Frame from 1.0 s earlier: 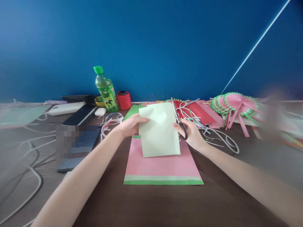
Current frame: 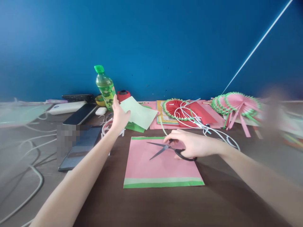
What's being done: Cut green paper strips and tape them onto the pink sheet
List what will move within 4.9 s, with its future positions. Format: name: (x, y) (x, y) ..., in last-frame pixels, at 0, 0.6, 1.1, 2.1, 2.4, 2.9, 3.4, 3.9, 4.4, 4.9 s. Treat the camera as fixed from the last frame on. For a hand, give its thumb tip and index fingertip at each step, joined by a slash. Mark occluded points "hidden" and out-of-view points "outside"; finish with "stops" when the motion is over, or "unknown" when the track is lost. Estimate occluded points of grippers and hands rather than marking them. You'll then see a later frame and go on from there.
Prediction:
black-handled scissors: (171, 149) (183, 121) (183, 123) (189, 120) stops
light green paper strip: (163, 129) hidden hidden (163, 146) (153, 144) (151, 146) (155, 142) (159, 142) stops
white tape roll: (109, 129) (109, 129) (109, 129) (109, 129) (109, 129) (109, 129) (109, 129) (116, 131) (120, 124) (129, 113)
left hand: (130, 112)/(118, 94) (161, 133)/(165, 135) (158, 133)/(158, 137) (152, 144)/(152, 146) (154, 135)/(156, 138) (156, 134)/(158, 136) (140, 145)/(138, 142) (129, 127)/(125, 126) (123, 124)/(130, 114) (137, 111)/(136, 92)
right hand: (177, 155)/(164, 144) (188, 126)/(184, 118) (184, 127)/(181, 125) (171, 131)/(178, 133) (170, 128)/(171, 134) (167, 140)/(172, 143) (170, 142)/(172, 141) (169, 134)/(173, 136) (170, 133)/(172, 135) (170, 130)/(171, 133)

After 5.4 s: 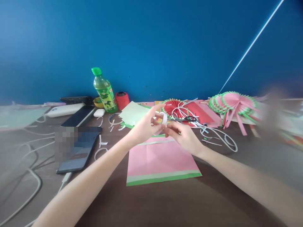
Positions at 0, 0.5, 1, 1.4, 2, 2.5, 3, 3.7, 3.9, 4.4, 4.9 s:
white tape roll: (160, 120) (159, 122) (163, 124) (163, 125) (162, 128) (162, 128) (163, 128) (161, 126) (163, 128) (143, 125) (142, 125)
short piece of white tape: hidden hidden hidden hidden hidden hidden hidden hidden (174, 129) (162, 130) (159, 138)
left hand: (164, 125)/(165, 106) (160, 126)/(163, 106) (167, 131)/(169, 115) (166, 131)/(168, 118) (165, 132)/(172, 134) (164, 134)/(175, 128) (165, 134)/(171, 138) (164, 138)/(169, 144) (165, 139)/(173, 142) (143, 127)/(148, 125) (153, 146)/(149, 145)
right hand: (165, 129)/(165, 133) (186, 115)/(183, 117) (170, 122)/(169, 121) (169, 124)/(173, 124) (172, 124)/(175, 120) (172, 123)/(175, 120) (171, 125)/(174, 121) (173, 122)/(176, 119) (175, 119)/(176, 116) (168, 127)/(168, 124) (165, 133)/(165, 130)

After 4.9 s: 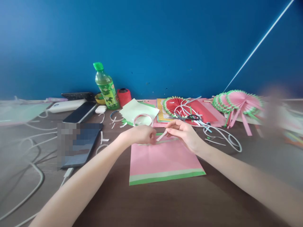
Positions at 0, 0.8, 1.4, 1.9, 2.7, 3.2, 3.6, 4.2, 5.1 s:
light green paper strip: (161, 141) (162, 145) (156, 147) (154, 148) (154, 147) (155, 147) (155, 147) (156, 147) (158, 146)
short piece of white tape: (161, 136) (156, 142) (154, 147) (154, 147) (153, 147) (153, 147) (153, 147) (155, 147) hidden
left hand: (155, 144)/(151, 142) (147, 142)/(148, 146) (149, 146)/(148, 149) (148, 147)/(146, 148) (148, 147)/(146, 148) (148, 148)/(145, 148) (150, 149)/(142, 146) (149, 148)/(141, 145) (158, 149)/(149, 146)
right hand: (167, 130)/(167, 128) (161, 139)/(163, 138) (161, 145)/(158, 145) (160, 145)/(156, 146) (161, 147)/(157, 149) (162, 146)/(157, 148) (162, 146)/(157, 147) (164, 145)/(159, 144) (163, 143)/(161, 143)

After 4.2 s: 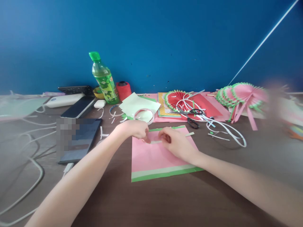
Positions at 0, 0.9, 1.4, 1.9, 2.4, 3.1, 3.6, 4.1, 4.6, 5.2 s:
light green paper strip: (158, 142) (160, 141) (154, 136) (154, 136) (166, 131) hidden hidden hidden hidden hidden
white tape roll: (144, 116) (144, 116) (144, 116) (149, 113) (166, 113) (162, 116) (160, 116) (160, 116) (165, 117) (166, 116)
left hand: (150, 143)/(142, 140) (159, 144)/(150, 141) (139, 132)/(140, 136) (152, 119)/(149, 119) (171, 119)/(168, 117) (173, 120)/(170, 117) (171, 121)/(169, 118) (170, 122)/(169, 119) (169, 122)/(171, 121) (169, 123)/(171, 123)
right hand: (166, 140)/(160, 139) (165, 138)/(162, 138) (168, 134)/(164, 135) (170, 131)/(166, 126) (174, 123)/(172, 114) (175, 125)/(169, 118) (173, 125)/(168, 120) (173, 126)/(168, 120) (172, 125)/(172, 122) (173, 124)/(174, 126)

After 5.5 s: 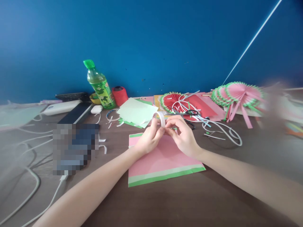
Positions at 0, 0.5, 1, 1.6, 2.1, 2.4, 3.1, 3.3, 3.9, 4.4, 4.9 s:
left hand: (163, 128)/(163, 128) (162, 125)/(165, 123) (162, 127)/(164, 123) (160, 127)/(160, 129) (160, 125)/(160, 129) (161, 126)/(160, 129) (160, 127)/(158, 129) (160, 127)/(159, 128) (159, 128)/(161, 125) (158, 124)/(156, 128) (160, 122)/(162, 126)
right hand: (167, 128)/(167, 129) (167, 128)/(166, 128) (168, 128)/(166, 129) (168, 130)/(165, 131) (166, 129)/(165, 127) (167, 128)/(166, 129) (167, 128)/(164, 129) (167, 128)/(164, 129) (166, 130)/(163, 132) (166, 132)/(162, 134) (166, 129)/(164, 125)

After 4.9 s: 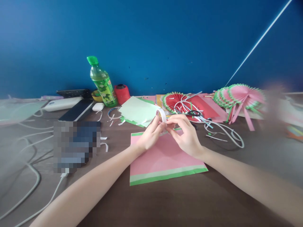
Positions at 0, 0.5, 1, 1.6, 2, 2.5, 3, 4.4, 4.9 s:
white tape roll: (161, 117) (162, 118) (161, 118) (158, 118) (155, 116) (156, 117) (153, 116) (160, 124) (161, 125)
left hand: (164, 122)/(166, 125) (165, 123)/(165, 128) (163, 119)/(163, 127) (161, 114)/(162, 117) (155, 108)/(158, 111) (161, 116)/(161, 110) (157, 111)/(159, 109) (162, 126)/(163, 132) (162, 127)/(170, 131)
right hand: (169, 128)/(168, 124) (169, 128)/(168, 129) (169, 129)/(169, 132) (168, 132)/(167, 134) (167, 133)/(167, 136) (168, 133)/(167, 136) (168, 135)/(166, 139) (175, 118)/(178, 113) (175, 118)/(177, 114)

